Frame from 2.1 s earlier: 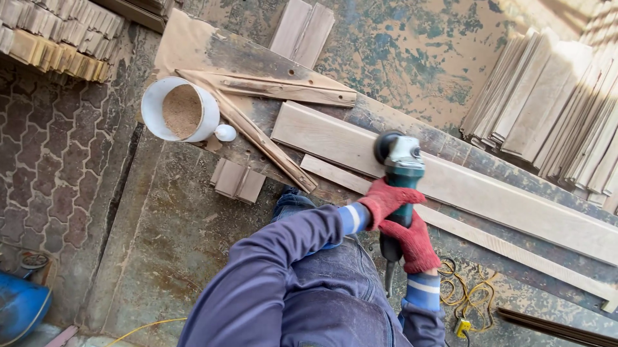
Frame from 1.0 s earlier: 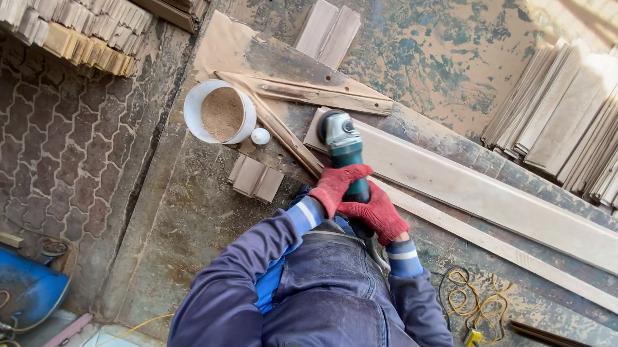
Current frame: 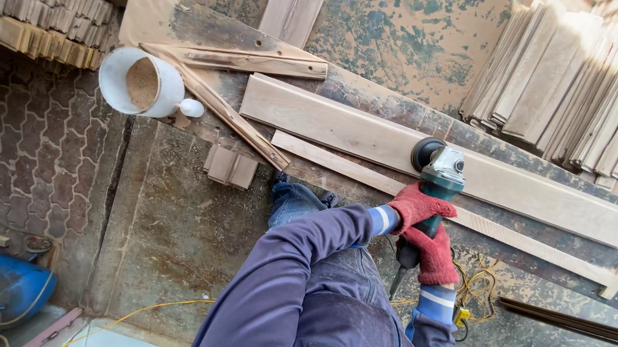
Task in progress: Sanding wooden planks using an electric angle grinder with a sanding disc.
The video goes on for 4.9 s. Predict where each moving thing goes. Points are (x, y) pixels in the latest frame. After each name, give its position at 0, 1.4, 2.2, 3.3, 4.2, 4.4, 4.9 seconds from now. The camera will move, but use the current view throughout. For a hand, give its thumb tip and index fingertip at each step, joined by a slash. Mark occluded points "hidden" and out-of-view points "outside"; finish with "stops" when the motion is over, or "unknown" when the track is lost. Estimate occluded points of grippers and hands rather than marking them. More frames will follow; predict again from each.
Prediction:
teal angle grinder with sanding disc: (435, 193) (309, 147) (417, 188) (271, 131) (405, 178) (383, 176) (466, 206)
left hand: (453, 213)/(439, 193) (330, 159)/(320, 149) (434, 209)/(422, 192) (293, 133)/(281, 135) (425, 193)/(414, 177) (404, 188)/(390, 178) (487, 224)/(469, 206)
right hand: (394, 229)/(410, 221) (282, 188)/(307, 173) (380, 227)/(399, 215) (241, 171)/(269, 157) (372, 213)/(388, 200) (358, 212)/(374, 199) (437, 238)/(448, 229)

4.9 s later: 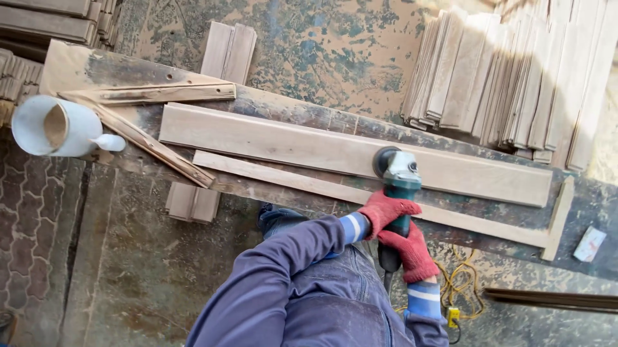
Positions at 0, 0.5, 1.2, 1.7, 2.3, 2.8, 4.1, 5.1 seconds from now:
teal angle grinder with sanding disc: (398, 198) (390, 191) (422, 196) (398, 192) (400, 192) (408, 195) (383, 192) (420, 208)
left hand: (417, 211)/(404, 197) (414, 197)/(396, 187) (447, 208)/(428, 194) (421, 199)/(403, 188) (427, 201)/(409, 189) (434, 204)/(415, 191) (406, 197)/(391, 186) (440, 219)/(421, 200)
right hand: (375, 234)/(389, 223) (379, 236)/(389, 216) (400, 237)/(411, 224) (388, 237)/(398, 219) (388, 239)/(397, 219) (392, 240)/(403, 224) (367, 238)/(378, 221) (390, 253)/(402, 239)

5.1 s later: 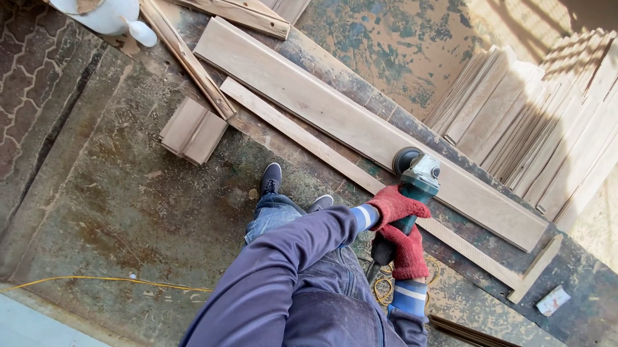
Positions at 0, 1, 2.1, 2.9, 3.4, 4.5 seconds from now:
teal angle grinder with sanding disc: (411, 198) (373, 186) (352, 162) (403, 179) (353, 160) (380, 179)
left hand: (427, 214)/(413, 195) (392, 201)/(380, 187) (373, 172)/(361, 161) (417, 192)/(404, 185) (368, 169)/(361, 166) (398, 190)/(385, 178)
right hand: (371, 227)/(385, 221) (343, 221)/(358, 209) (330, 202)/(345, 188) (379, 212)/(384, 203) (340, 201)/(347, 188) (355, 219)/(369, 205)

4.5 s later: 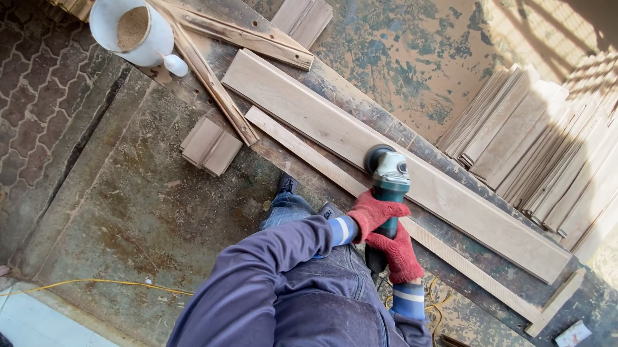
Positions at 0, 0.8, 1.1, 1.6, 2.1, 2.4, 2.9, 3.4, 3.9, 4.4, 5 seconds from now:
teal angle grinder with sanding disc: (388, 199) (405, 203) (422, 211) (346, 162) (357, 162) (411, 193) (425, 214) (335, 168) (347, 167) (419, 214) (358, 189)
left hand: (407, 211)/(393, 197) (425, 218)/(409, 201) (436, 227)/(421, 214) (363, 167)/(353, 161) (371, 163)/(359, 157) (433, 205)/(415, 193) (439, 229)/(424, 220) (354, 175)/(344, 168) (356, 171)/(348, 165) (435, 227)/(421, 220) (371, 200)/(366, 193)
right hand: (361, 239)/(376, 224) (375, 242)/(390, 228) (395, 245)/(401, 231) (325, 205)/(339, 189) (334, 203)/(346, 192) (381, 231)/(393, 223) (401, 247)/(403, 237) (313, 211)/(327, 195) (320, 205)/(334, 192) (394, 247)/(400, 235) (337, 227)/(346, 213)

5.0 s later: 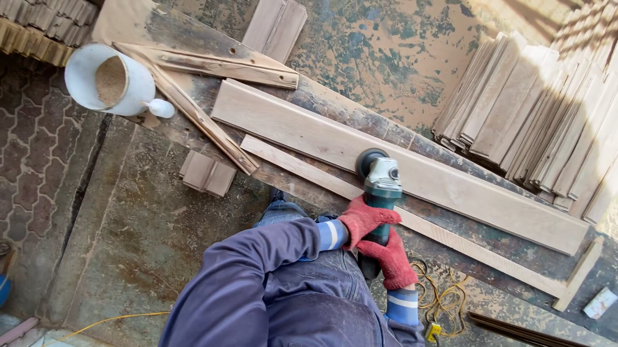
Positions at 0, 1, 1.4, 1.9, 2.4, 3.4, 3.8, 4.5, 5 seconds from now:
teal angle grinder with sanding disc: (379, 205) (450, 326) outside outside outside outside outside outside (456, 311)
long wide pale wooden plank: (401, 169) (393, 167) (404, 132) (462, 129) (423, 138) (364, 151) (386, 152) (394, 161) (394, 153)
left hand: (395, 218)/(387, 208) (407, 213)/(431, 176) (405, 154)/(407, 118) (473, 139)/(465, 123) unknown
right hand: (362, 246)/(369, 229) (420, 331)/(430, 309) outside outside outside outside/(458, 334) outside/(457, 329) outside/(467, 332) (406, 285)/(408, 261)

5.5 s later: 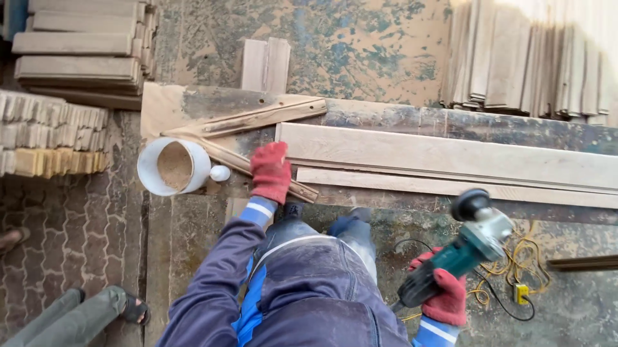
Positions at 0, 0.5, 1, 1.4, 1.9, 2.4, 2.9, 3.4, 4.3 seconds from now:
teal angle grinder with sanding disc: (454, 258) (373, 194) (361, 171) (348, 162) (342, 157) (339, 156) (332, 160) (370, 170) (355, 170)
left hand: (293, 161)/(286, 151) (398, 209)/(390, 195) (382, 182)/(376, 175) (362, 169)/(362, 166) (354, 161)/(356, 160) (352, 161)/(356, 161) (359, 161)/(354, 164) (388, 176)/(382, 172) (378, 175)/(370, 171)
right hand: (441, 272)/(441, 248) (348, 232)/(366, 212) (334, 205)/(356, 196) (326, 201)/(346, 188) (321, 195)/(340, 183) (317, 195)/(337, 180) (310, 196)/(331, 181) (345, 206)/(364, 198) (333, 212)/(352, 200)

